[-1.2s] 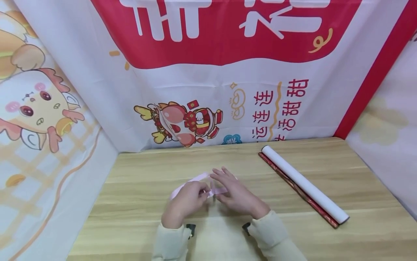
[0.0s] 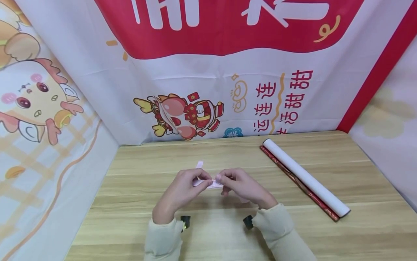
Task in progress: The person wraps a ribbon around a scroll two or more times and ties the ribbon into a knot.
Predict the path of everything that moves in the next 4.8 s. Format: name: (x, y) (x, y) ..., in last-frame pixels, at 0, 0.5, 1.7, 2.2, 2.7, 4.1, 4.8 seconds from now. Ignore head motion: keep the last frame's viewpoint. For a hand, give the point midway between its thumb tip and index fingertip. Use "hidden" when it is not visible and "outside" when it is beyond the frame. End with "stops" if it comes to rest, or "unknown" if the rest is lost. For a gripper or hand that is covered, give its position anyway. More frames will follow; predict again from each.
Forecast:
pink ribbon: (214, 185) (208, 185) (185, 178) (185, 193) (183, 188) (195, 190) (195, 193)
left hand: (209, 181) (207, 185) (143, 177) (170, 187) (176, 189) (151, 187) (149, 189)
right hand: (212, 181) (207, 186) (209, 181) (189, 183) (184, 188) (241, 192) (260, 198)

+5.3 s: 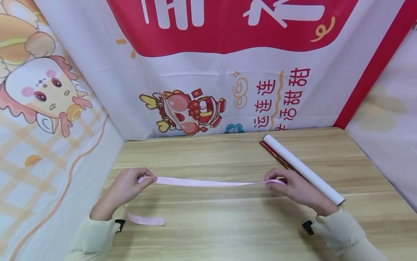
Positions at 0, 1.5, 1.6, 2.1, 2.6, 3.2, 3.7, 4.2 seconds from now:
pink ribbon: (199, 183) (199, 194) (199, 198) (201, 198) (186, 193) (211, 192) (221, 198) (225, 202)
left hand: (154, 179) (159, 186) (162, 188) (170, 188) (169, 189) (170, 193) (166, 195) (166, 200)
right hand: (262, 184) (274, 196) (277, 202) (223, 197) (190, 200) (250, 193) (279, 203) (288, 206)

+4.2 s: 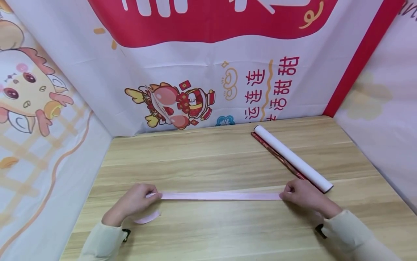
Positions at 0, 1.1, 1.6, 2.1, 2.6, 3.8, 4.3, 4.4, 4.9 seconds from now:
pink ribbon: (216, 196) (217, 196) (217, 196) (217, 196) (217, 196) (210, 197) (205, 199) (205, 199) (208, 190)
white and red rolled scroll: (291, 158) (291, 158) (290, 157) (295, 152) (304, 151) (227, 192) (217, 203) (216, 203) (221, 193)
right hand: (279, 197) (294, 165) (289, 168) (297, 161) (304, 159) (221, 188) (209, 201) (208, 202) (212, 191)

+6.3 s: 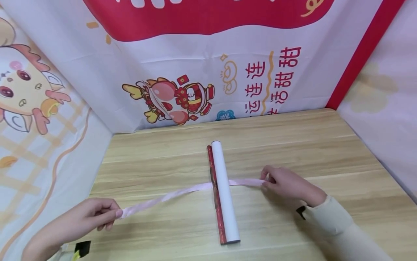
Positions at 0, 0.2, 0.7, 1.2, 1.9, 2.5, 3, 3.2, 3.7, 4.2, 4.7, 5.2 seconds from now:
pink ribbon: (206, 186) (207, 186) (233, 184) (239, 183) (241, 183) (222, 173) (222, 174) (222, 173) (219, 173) stops
left hand: (117, 215) (121, 213) (210, 169) (259, 146) (260, 154) (262, 190) (236, 160) (211, 143) (175, 146) unknown
right hand: (259, 182) (263, 186) (276, 203) (276, 205) (275, 203) (273, 193) (269, 187) (261, 181) (229, 168) (225, 168) (228, 169) (255, 152)

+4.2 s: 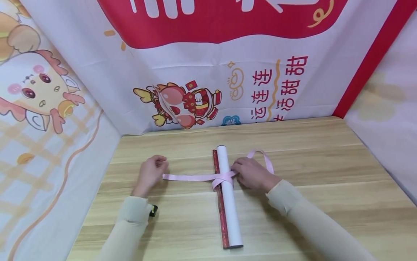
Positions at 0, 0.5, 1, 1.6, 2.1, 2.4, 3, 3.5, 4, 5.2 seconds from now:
right hand: (231, 172) (233, 173) (260, 158) (258, 162) (246, 160) (244, 158) (236, 165) (232, 185) (227, 183) (221, 181)

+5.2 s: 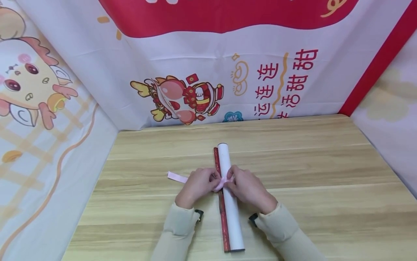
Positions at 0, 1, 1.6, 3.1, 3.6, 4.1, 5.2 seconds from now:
left hand: (216, 180) (216, 185) (219, 188) (215, 190) (222, 188) (211, 188) (218, 189)
right hand: (223, 181) (226, 164) (264, 148) (241, 176) (235, 183) (241, 180) (231, 182)

